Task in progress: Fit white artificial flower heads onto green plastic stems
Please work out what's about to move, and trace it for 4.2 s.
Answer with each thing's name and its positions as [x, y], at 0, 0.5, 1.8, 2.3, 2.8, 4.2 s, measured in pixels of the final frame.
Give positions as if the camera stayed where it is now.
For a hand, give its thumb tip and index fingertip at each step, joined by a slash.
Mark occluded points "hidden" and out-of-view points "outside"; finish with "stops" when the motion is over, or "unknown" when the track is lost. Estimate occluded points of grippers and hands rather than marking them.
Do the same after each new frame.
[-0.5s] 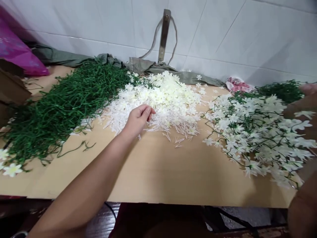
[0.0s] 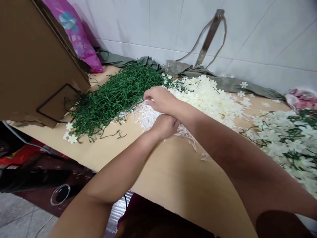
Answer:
green plastic stem: hidden hidden [167, 107] [154, 100] [165, 107] [177, 115]
left hand: [181, 121]/[181, 124] [174, 118]/[172, 124] [164, 93]/[169, 96] [161, 93]/[161, 99] [168, 111]/[168, 107] [185, 115]/[179, 115]
right hand: [147, 104]/[145, 103] [140, 89]/[142, 95] [171, 118]/[173, 122] [174, 126]/[172, 130] [204, 112]/[207, 110] [195, 115]/[194, 118]

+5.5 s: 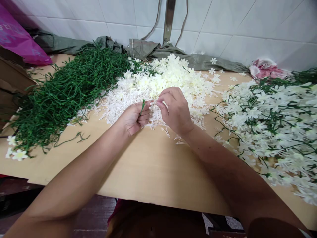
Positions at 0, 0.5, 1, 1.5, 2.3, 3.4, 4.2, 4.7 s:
green plastic stem: [143, 105] [145, 106] [147, 109] [149, 110] [149, 116] [147, 122] [150, 123] [153, 124]
white flower head: [153, 103] [153, 105] [152, 105] [156, 104] [155, 106] [154, 107] [155, 112] [155, 113]
left hand: [153, 105]/[146, 107] [155, 107]/[149, 108] [153, 106]/[146, 110] [154, 105]/[152, 105] [155, 107]/[151, 110] [155, 104]/[146, 117] [155, 110]/[147, 119] [154, 112]/[150, 120]
right hand: [158, 101]/[159, 106] [157, 102]/[157, 109] [155, 105]/[156, 109] [156, 103]/[161, 104] [150, 108]/[157, 108] [150, 108]/[157, 113] [149, 116]/[157, 116] [148, 117]/[157, 118]

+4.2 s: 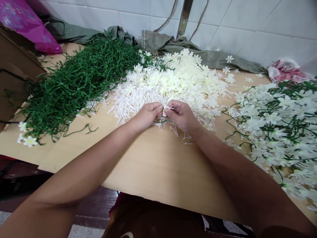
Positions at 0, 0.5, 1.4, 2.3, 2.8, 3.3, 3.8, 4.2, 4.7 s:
green plastic stem: [160, 120] [163, 121] [161, 119] [172, 104] [171, 101] [128, 89] [135, 106] [138, 103] [139, 106]
white flower head: [165, 109] [165, 110] [166, 105] [181, 92] [180, 92] [137, 71] [142, 105] [145, 105] [148, 110]
left hand: [166, 107]/[157, 116] [164, 109]/[159, 117] [169, 104]/[158, 114] [173, 96]/[170, 97] [170, 100]/[163, 103] [113, 64]/[112, 71] [144, 85]/[143, 87] [142, 88]/[143, 88] [143, 93]/[145, 93]
right hand: [160, 112]/[167, 114] [158, 114]/[167, 115] [166, 106]/[168, 111] [172, 89]/[178, 100] [173, 88]/[177, 100] [166, 119]/[165, 122] [183, 99]/[182, 101] [169, 92]/[168, 89] [154, 85]/[151, 88]

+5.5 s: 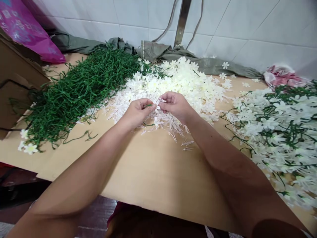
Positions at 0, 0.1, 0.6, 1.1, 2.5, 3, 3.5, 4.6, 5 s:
green plastic stem: [148, 116] [148, 117] [146, 115] [147, 117] [146, 121] [147, 124] [147, 124] [148, 121] [149, 121]
left hand: [158, 106]/[153, 109] [156, 105]/[152, 108] [151, 103]/[148, 108] [151, 104]/[151, 107] [154, 105]/[149, 105] [151, 105]/[150, 106] [151, 106]/[152, 109] [153, 109]/[146, 115] [154, 112]/[148, 117]
right hand: [155, 105]/[160, 101] [158, 104]/[162, 99] [159, 98]/[161, 99] [156, 101]/[159, 101] [147, 111]/[155, 100] [147, 105]/[154, 111] [153, 98]/[159, 107] [151, 107]/[157, 113] [149, 108]/[157, 113]

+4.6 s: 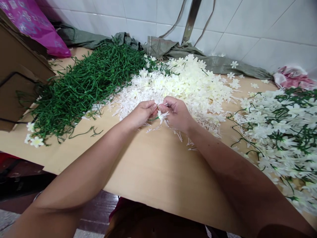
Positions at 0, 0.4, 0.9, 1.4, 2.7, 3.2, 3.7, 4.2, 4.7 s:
green plastic stem: [154, 118] [155, 119] [158, 120] [156, 117] [162, 116] [157, 116] [191, 98] hidden hidden
white flower head: [162, 117] [163, 118] [166, 118] [163, 115] [170, 115] [164, 119] [172, 107] hidden hidden
white flower head: [160, 104] [161, 107] [163, 105] [162, 104] [167, 101] [163, 102] [216, 90] hidden hidden
left hand: [159, 106]/[153, 112] [160, 109]/[154, 115] [164, 107]/[157, 115] [164, 105]/[156, 113] [168, 99]/[162, 112] [169, 103]/[158, 112] [167, 102]/[165, 113] [168, 110]/[167, 118] [162, 109]/[163, 116]
right hand: [158, 105]/[164, 111] [157, 106]/[163, 111] [160, 106]/[164, 111] [160, 103]/[162, 110] [163, 100]/[168, 108] [157, 105]/[164, 110] [183, 98]/[189, 106] unknown

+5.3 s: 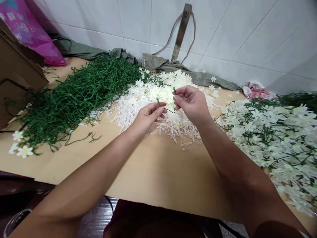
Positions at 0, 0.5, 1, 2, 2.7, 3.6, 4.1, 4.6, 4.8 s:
green plastic stem: [169, 109] [123, 99] [130, 96] [139, 104] [148, 113] [134, 109] [145, 115] [149, 114] [147, 112]
white flower head: hidden hidden hidden [148, 96] [154, 106] [149, 99] [150, 103] stops
left hand: [165, 107]/[167, 106] [133, 84]/[138, 87] [136, 89]/[138, 94] [142, 98]/[142, 96] [156, 106]/[151, 106] [148, 103]/[143, 107] [155, 110]/[146, 114] [155, 108]/[150, 107] [152, 107]/[150, 103]
right hand: [171, 96]/[175, 94] [154, 127]/[153, 124] [167, 113]/[166, 114] [148, 94]/[150, 96] [156, 101]/[159, 104] [155, 100]/[155, 95] [155, 105]/[150, 98] [154, 105]/[150, 104] [153, 104]/[151, 103]

